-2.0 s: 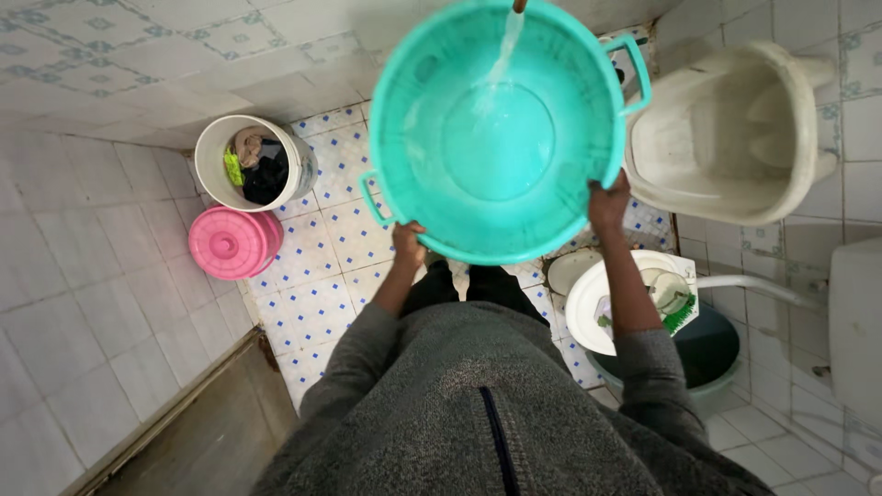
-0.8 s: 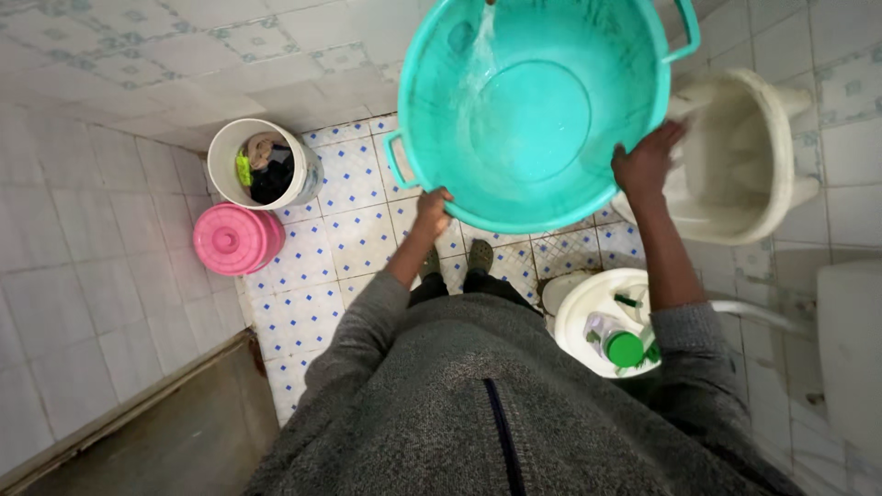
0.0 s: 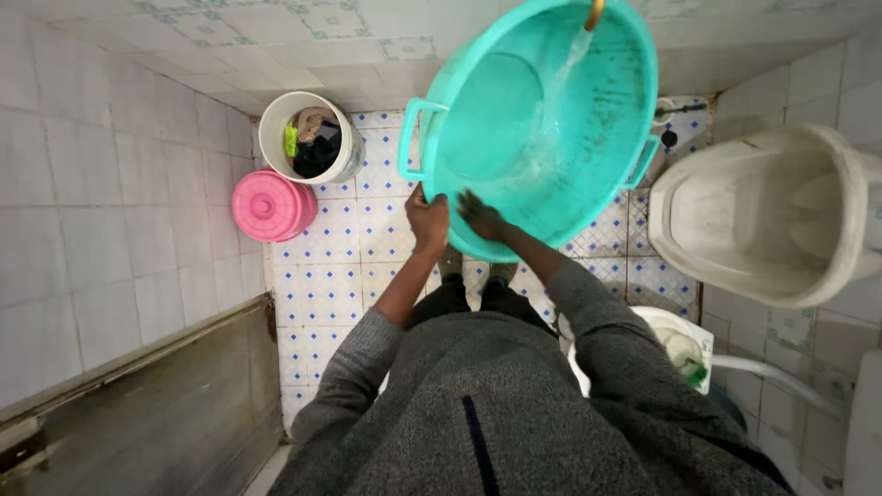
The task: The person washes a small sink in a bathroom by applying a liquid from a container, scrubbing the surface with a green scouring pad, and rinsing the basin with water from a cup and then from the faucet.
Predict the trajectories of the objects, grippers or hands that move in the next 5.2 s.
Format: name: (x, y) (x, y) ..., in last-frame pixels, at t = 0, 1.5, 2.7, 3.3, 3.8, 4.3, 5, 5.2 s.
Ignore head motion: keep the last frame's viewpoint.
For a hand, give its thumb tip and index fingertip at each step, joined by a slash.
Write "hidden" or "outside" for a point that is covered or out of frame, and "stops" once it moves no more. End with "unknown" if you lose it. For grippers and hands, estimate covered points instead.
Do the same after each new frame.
turquoise plastic basin: (535, 124) (506, 117) (503, 135) (531, 126) (502, 151) (502, 197) (541, 221) (555, 230)
left hand: (441, 196)/(441, 183) (430, 176)/(412, 132) (416, 194)/(413, 180) (439, 205)/(430, 195) (418, 217)/(413, 202) (418, 231)/(418, 217) (437, 242)/(441, 223) (435, 238)/(443, 218)
right hand: (460, 217)/(453, 198) (521, 193)/(550, 169) unknown

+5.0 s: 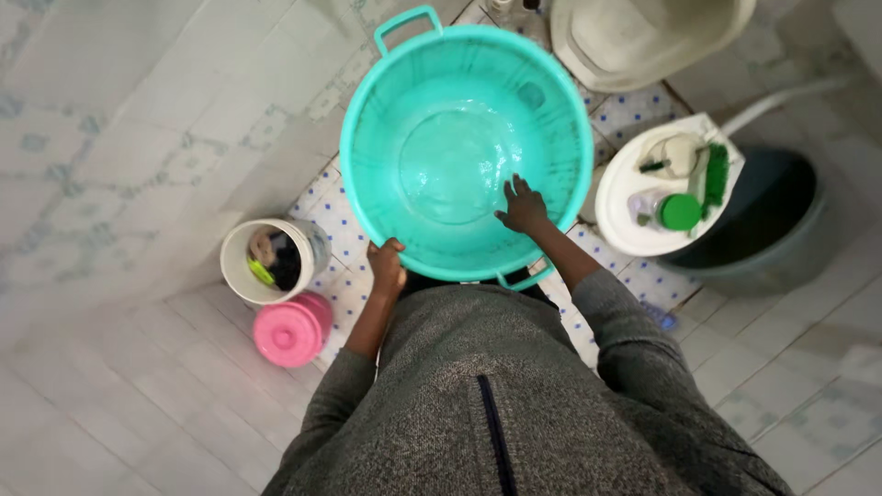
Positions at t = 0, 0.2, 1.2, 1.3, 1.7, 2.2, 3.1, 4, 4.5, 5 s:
turquoise plastic basin: (466, 153) (481, 150) (483, 154) (472, 156) (476, 143) (484, 165) (500, 211) (416, 176) (398, 169) (391, 168)
left hand: (400, 243)/(392, 226) (394, 242)/(387, 222) (381, 256)/(377, 236) (376, 258)/(373, 239) (385, 246)/(380, 225) (401, 239)/(400, 226) (457, 271)/(435, 258) (408, 231)/(408, 247) (415, 240)/(406, 240) (393, 239)/(387, 234)
right hand: (499, 210)/(511, 176) (470, 204)/(495, 177) (437, 219)/(427, 196) (465, 211)/(458, 185) (417, 181)/(418, 158) (573, 194)/(607, 174) (543, 250)/(551, 243) (454, 218)/(463, 207) (464, 182)/(470, 173) (453, 148)/(445, 129)

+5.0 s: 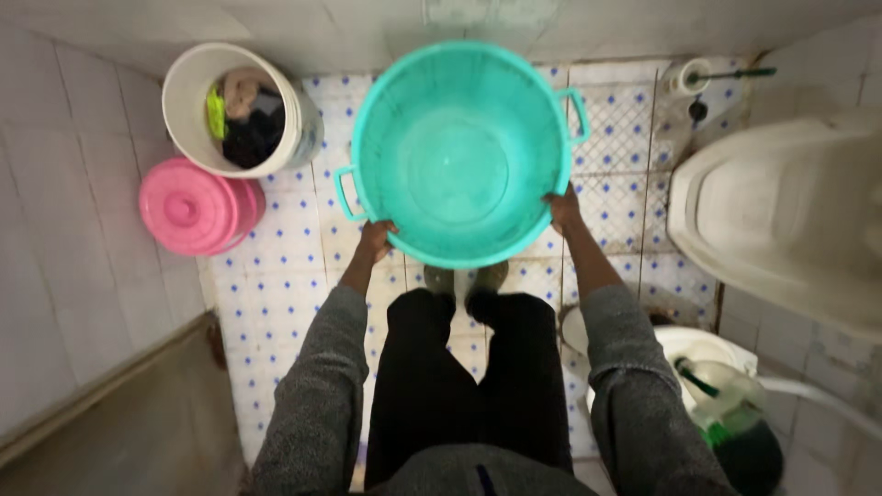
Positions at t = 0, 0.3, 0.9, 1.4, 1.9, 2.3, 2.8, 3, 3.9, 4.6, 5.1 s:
turquoise plastic basin: (462, 153) (454, 158) (454, 144) (455, 148) (453, 142) (451, 145) (461, 157) (459, 157) (402, 137) (372, 165) (396, 156)
green scouring pad: (550, 130) (550, 130) (550, 130) (547, 134) (544, 138) (571, 155) (581, 201) (584, 204) (604, 199) (639, 254) (643, 281)
left hand: (397, 226)/(393, 212) (395, 216)/(394, 208) (391, 199)/(391, 191) (390, 186)/(390, 182) (392, 182)/(393, 182) (397, 183)/(396, 181) (391, 199)/(381, 190) (390, 195)/(368, 188) (345, 154)/(312, 108) (354, 131)/(343, 131) (406, 161)/(388, 155)
right hand: (542, 195)/(552, 167) (544, 181)/(540, 173) (542, 149)/(545, 146) (531, 129)/(527, 127) (539, 136)/(549, 141) (574, 152)/(574, 162) (583, 190)/(581, 188) (582, 191)/(584, 187) (605, 186)/(601, 179) (644, 245)/(642, 239) (645, 272)/(640, 264)

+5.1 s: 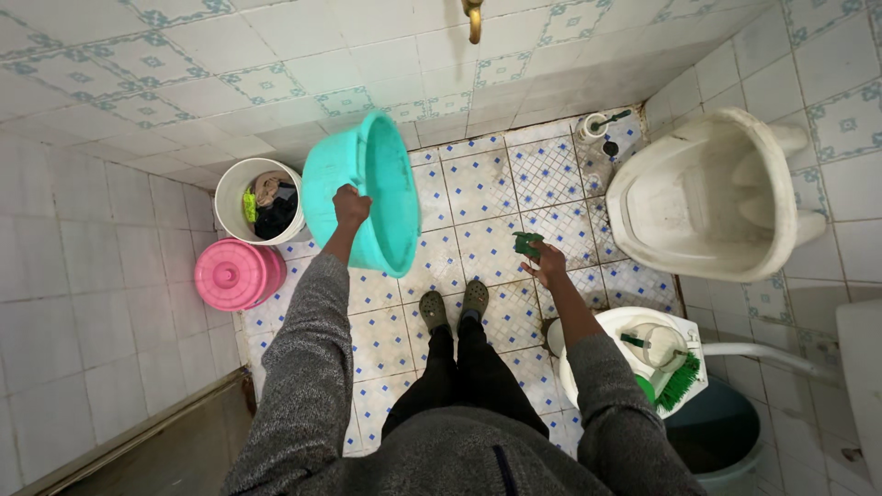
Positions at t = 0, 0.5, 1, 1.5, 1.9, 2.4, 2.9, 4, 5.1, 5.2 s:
turquoise plastic basin: (362, 194) (345, 168) (359, 165) (435, 194) (448, 202) (432, 189) (438, 193) (426, 198) (473, 300) (473, 300)
green scouring pad: (528, 245) (535, 246) (538, 246) (547, 247) (547, 254) (500, 236) (512, 234) (517, 235) outside outside
left hand: (369, 196)/(357, 194) (374, 193)/(365, 184) (375, 213)/(373, 200) (390, 192)/(376, 193) (422, 208)/(410, 221) (408, 215)/(405, 220) (416, 212)/(415, 214) (418, 221)/(415, 221) (559, 427)/(556, 431) (543, 459)/(540, 463)
right hand: (531, 241)/(531, 239) (538, 242)/(541, 240) (541, 241)/(544, 239) (552, 244)/(553, 243) (552, 251)/(551, 252) (506, 234)/(507, 237) (516, 231)/(516, 232) (522, 229)/(522, 230) outside outside

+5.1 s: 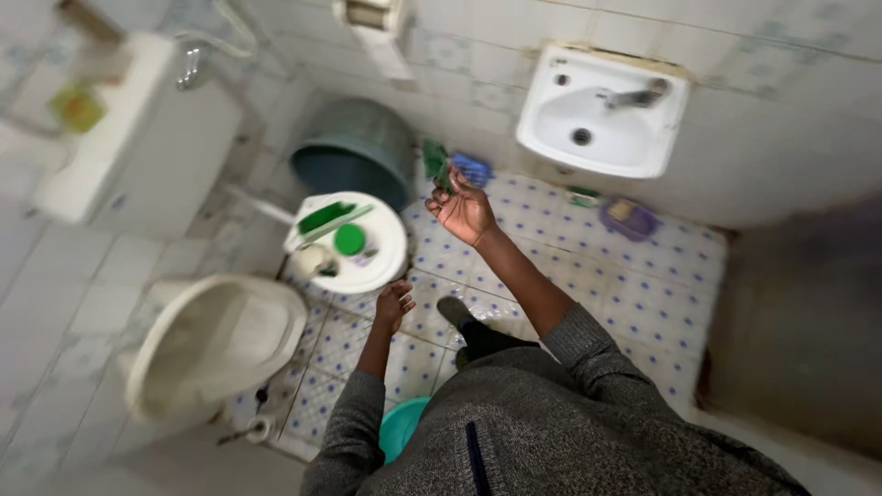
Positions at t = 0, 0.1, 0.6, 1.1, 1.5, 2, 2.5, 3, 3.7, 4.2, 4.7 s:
green scouring pad: (437, 163) (489, 149) (641, 142) (644, 156) (643, 152) (623, 154) (603, 148) (561, 134) (538, 126) (529, 122) (538, 95)
left hand: (400, 280)/(405, 276) (425, 264)/(430, 260) (572, 172)/(573, 163) (611, 159)/(611, 149) (623, 160)/(627, 147) (584, 128)/(589, 120) (555, 110)/(560, 103) (551, 100)/(556, 93) (516, 102)/(518, 91) (524, 91)/(527, 79) (509, 98)/(514, 94)
right hand: (457, 179)/(452, 171) (502, 175)/(498, 167) (640, 154)/(646, 134) (650, 165)/(656, 149) (646, 165)/(649, 145) (625, 161)/(616, 150) (612, 164)/(608, 156) (566, 153)/(562, 138) (537, 153)/(544, 124) (517, 151)/(537, 115) (523, 118)/(543, 82)

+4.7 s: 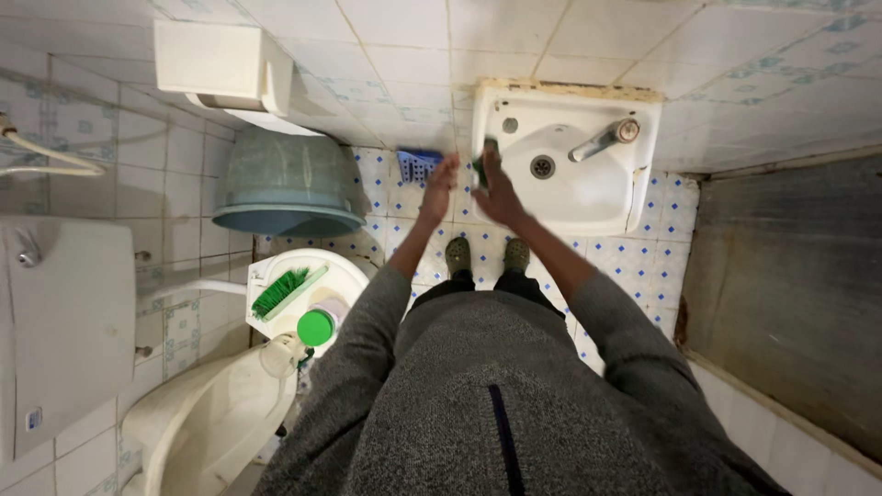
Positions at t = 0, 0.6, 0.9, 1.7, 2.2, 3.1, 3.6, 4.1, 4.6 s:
green scouring pad: (485, 160) (483, 163) (483, 132) (465, 169) (465, 215) (464, 202) (463, 195) (470, 199) hidden
left hand: (451, 169)/(455, 154) (457, 202)/(459, 185) (470, 216)/(468, 197) (477, 226)/(469, 206) (479, 233)/(468, 216) (495, 255)/(486, 240) (497, 259)/(491, 242) (502, 231)/(487, 219) (518, 235)/(496, 225)
right hand: (473, 188)/(488, 145) (471, 202)/(485, 157) (462, 167)/(483, 128) (482, 186)/(463, 175) (465, 214)/(466, 205) (469, 147)/(483, 137) (462, 197)/(463, 187) (470, 199)/(467, 190) (470, 169)/(474, 160)

